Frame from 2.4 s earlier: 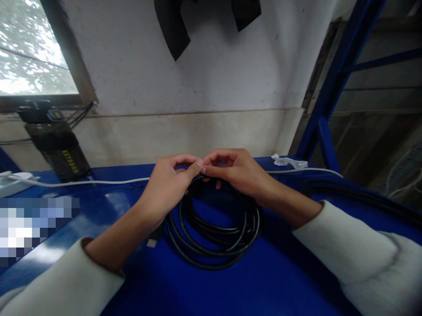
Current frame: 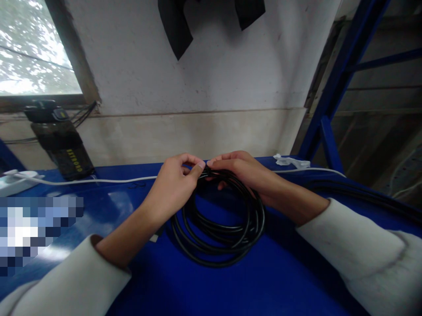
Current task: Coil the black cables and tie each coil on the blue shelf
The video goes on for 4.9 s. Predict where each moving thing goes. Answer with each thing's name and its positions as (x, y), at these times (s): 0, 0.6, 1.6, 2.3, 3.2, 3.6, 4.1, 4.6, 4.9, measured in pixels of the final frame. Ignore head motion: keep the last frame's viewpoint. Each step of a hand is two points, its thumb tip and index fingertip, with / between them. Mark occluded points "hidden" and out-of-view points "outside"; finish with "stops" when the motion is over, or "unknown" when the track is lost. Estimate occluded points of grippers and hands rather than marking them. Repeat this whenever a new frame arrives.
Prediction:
long black coiled cable: (217, 221) (217, 222) (216, 221) (217, 221) (216, 217) (216, 221) (216, 223) (219, 213) (235, 204)
left hand: (208, 163)/(205, 168) (212, 164)/(208, 168) (207, 164)/(205, 169) (215, 172)/(212, 168) (212, 168)/(208, 169) (216, 171)/(209, 172) (216, 168)/(213, 176) (212, 163)/(213, 175) (214, 162)/(219, 169)
right hand: (206, 165)/(209, 173) (208, 165)/(209, 172) (202, 166)/(207, 170) (204, 166)/(208, 169) (205, 168)/(202, 166) (208, 179)/(202, 167) (206, 177)/(204, 171) (211, 166)/(211, 165) (220, 154)/(221, 153)

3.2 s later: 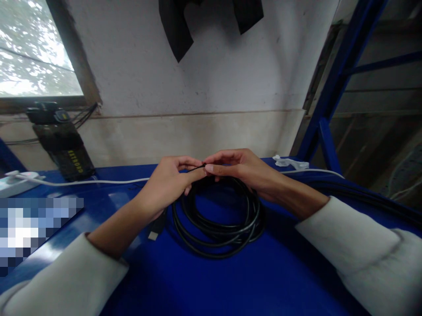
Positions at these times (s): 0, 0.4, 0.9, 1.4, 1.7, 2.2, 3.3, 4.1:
long black coiled cable: (216, 218) (216, 222) (216, 224) (219, 214) (235, 204) stops
left hand: (212, 170)/(208, 170) (216, 172)/(209, 173) (216, 169)/(213, 177) (212, 164)/(213, 176) (214, 163)/(219, 171) (209, 167)/(210, 158) (201, 158)/(215, 163) (213, 163)/(210, 170)
right hand: (205, 169)/(202, 167) (208, 180)/(202, 169) (206, 178)/(204, 172) (211, 167)/(211, 166) (220, 155)/(220, 154) (221, 157)/(221, 157) (219, 157)/(220, 158) (225, 156)/(227, 158)

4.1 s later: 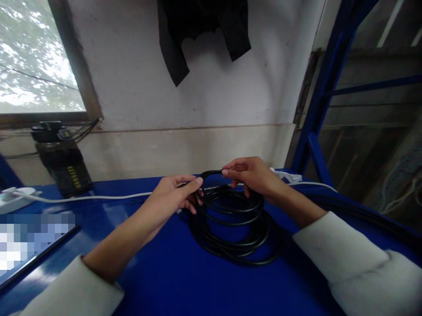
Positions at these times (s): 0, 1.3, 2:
left hand: (209, 181)/(206, 187) (204, 198)/(195, 193) (206, 199)/(202, 197)
right hand: (221, 172)/(223, 174) (216, 186)/(214, 185) (216, 193)/(213, 186)

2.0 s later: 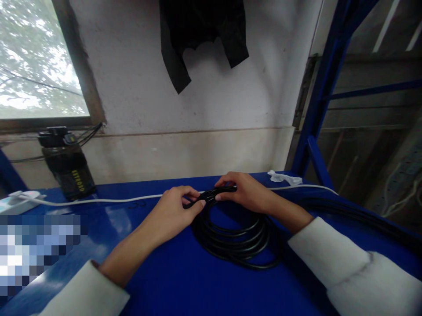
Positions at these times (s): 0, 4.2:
left hand: (207, 202)/(204, 200) (151, 226)/(153, 229)

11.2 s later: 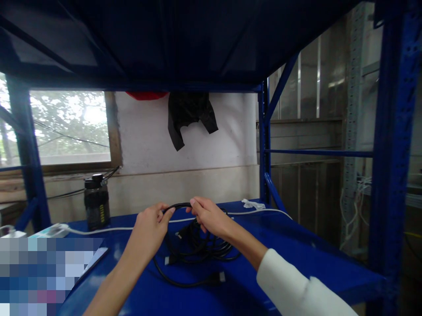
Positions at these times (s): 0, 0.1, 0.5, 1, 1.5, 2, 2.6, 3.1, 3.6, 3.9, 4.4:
short black cable: (183, 248) (183, 247) (181, 248) (183, 249) (184, 251) (187, 255) stops
left hand: (174, 208)/(173, 215) (173, 208)/(171, 216) (164, 201)/(173, 197) (181, 196)/(174, 193) (185, 199)/(180, 199) (190, 205)/(189, 204) (187, 214)/(188, 212) (189, 216)/(189, 216) (190, 223)/(195, 218) (189, 225)/(193, 225) (189, 222)/(192, 225)
right hand: (190, 199)/(187, 213) (189, 200)/(186, 213) (190, 201)/(189, 214) (192, 201)/(190, 215) (191, 205)/(193, 219) (185, 210)/(191, 222) (187, 213)/(196, 222) (188, 217)/(195, 222) stops

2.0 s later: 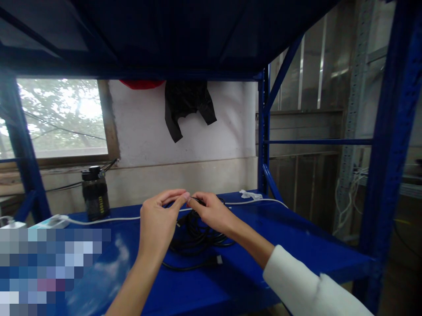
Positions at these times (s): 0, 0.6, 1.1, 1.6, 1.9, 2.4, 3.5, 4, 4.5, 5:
left hand: (188, 194)/(187, 193) (185, 203)/(185, 200) (186, 205)/(187, 204) (187, 211)/(192, 206) (186, 214)/(190, 213) (186, 210)/(190, 213) (186, 210)/(189, 215) (182, 205)/(185, 208) (177, 203)/(181, 205) (180, 199)/(182, 202)
right hand: (182, 199)/(189, 210) (184, 202)/(194, 210) (185, 206)/(192, 210) (187, 205)/(193, 209) (187, 207)/(191, 210) (186, 207)/(192, 211) (187, 213)/(187, 211) (183, 204)/(183, 202) (183, 200)/(179, 200) (180, 198)/(181, 195)

